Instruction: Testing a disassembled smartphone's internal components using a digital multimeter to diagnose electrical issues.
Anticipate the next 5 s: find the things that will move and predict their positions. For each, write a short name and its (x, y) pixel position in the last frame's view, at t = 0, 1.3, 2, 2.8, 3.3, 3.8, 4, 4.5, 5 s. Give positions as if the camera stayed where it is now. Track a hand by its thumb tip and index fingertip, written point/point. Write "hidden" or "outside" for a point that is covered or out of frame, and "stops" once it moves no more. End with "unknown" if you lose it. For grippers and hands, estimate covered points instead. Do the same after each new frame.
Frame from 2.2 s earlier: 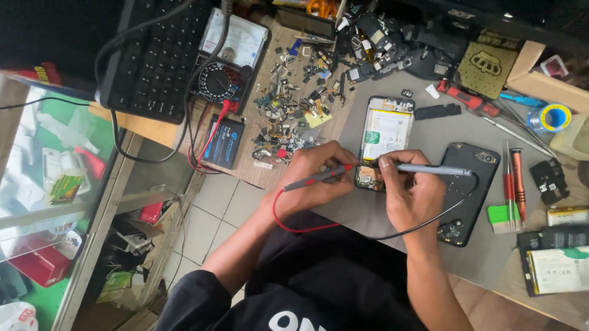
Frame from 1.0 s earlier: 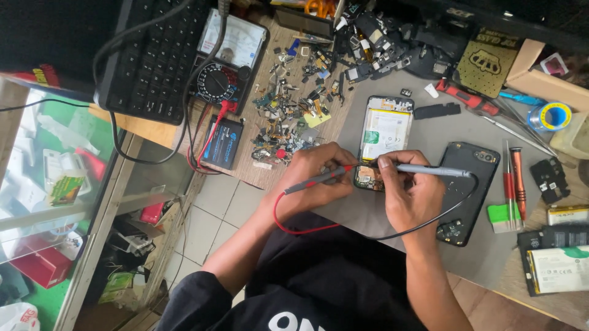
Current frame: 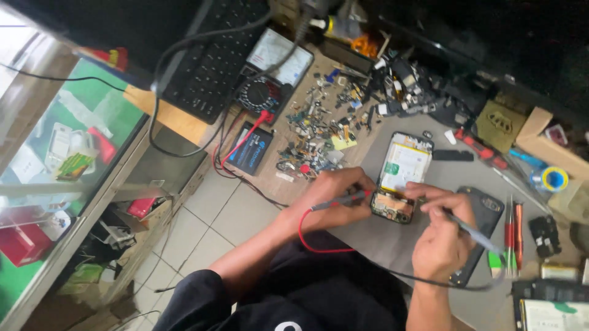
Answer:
grey multimeter probe with red tip and red lead: (341, 200) (317, 206) (330, 207) (328, 210) (335, 210) (343, 209) stops
grey multimeter probe with black lead: (469, 230) (274, 110) (490, 199) (423, 248) (453, 223) (450, 229) (448, 225) (445, 221) (448, 219)
left hand: (363, 207)/(372, 194) (333, 207)/(334, 197) (352, 200)/(360, 191) (365, 204)/(364, 192) (371, 204)/(374, 193) stops
right hand: (434, 213)/(427, 211) (257, 96)/(256, 92) (494, 154)/(440, 153) (397, 201)/(389, 205) (417, 198)/(424, 190) (404, 194)/(403, 198) (401, 190)/(401, 198) stops

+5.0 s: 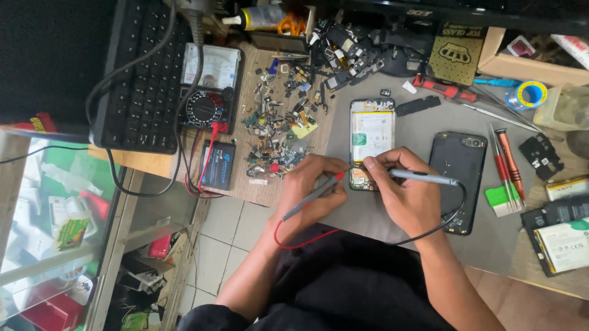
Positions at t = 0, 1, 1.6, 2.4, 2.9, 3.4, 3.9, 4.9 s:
grey multimeter probe with red tip and red lead: (313, 196) (312, 173) stops

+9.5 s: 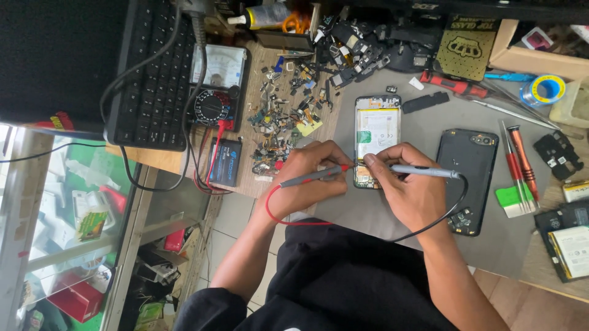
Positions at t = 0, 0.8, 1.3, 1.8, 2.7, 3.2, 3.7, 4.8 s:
grey multimeter probe with red tip and red lead: (314, 176) (316, 175) (310, 178) (315, 187) stops

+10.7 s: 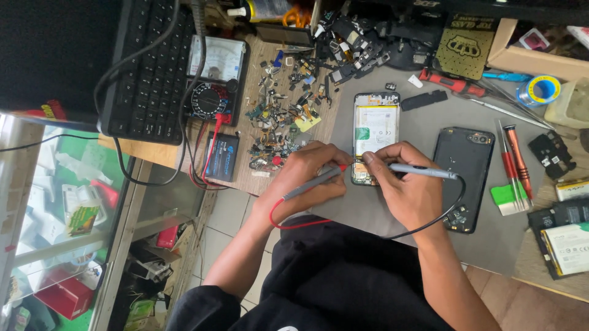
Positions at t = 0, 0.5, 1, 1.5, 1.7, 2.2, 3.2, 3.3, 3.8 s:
grey multimeter probe with red tip and red lead: (315, 182) (313, 181) (316, 182) (315, 182) (315, 182) (315, 183) (217, 220) (187, 223) (233, 233)
grey multimeter probe with black lead: (420, 170) (419, 169) (420, 170) (420, 170) (421, 169) (419, 170) (434, 187) (428, 186) (369, 222)
left hand: (341, 183)/(346, 169) (341, 181)/(346, 167) (342, 180)/(346, 168) (342, 181)/(347, 167) (341, 180)/(346, 166) (342, 179)/(347, 165) (226, 175)/(230, 165) (189, 178)/(188, 173) (255, 203)/(252, 186)
right hand: (366, 154)/(371, 163) (365, 153)/(370, 161) (367, 152)/(371, 161) (365, 152)/(371, 161) (366, 151)/(372, 161) (365, 153)/(371, 162) (405, 149)/(395, 139) (399, 149)/(389, 139) (342, 181)/(343, 156)

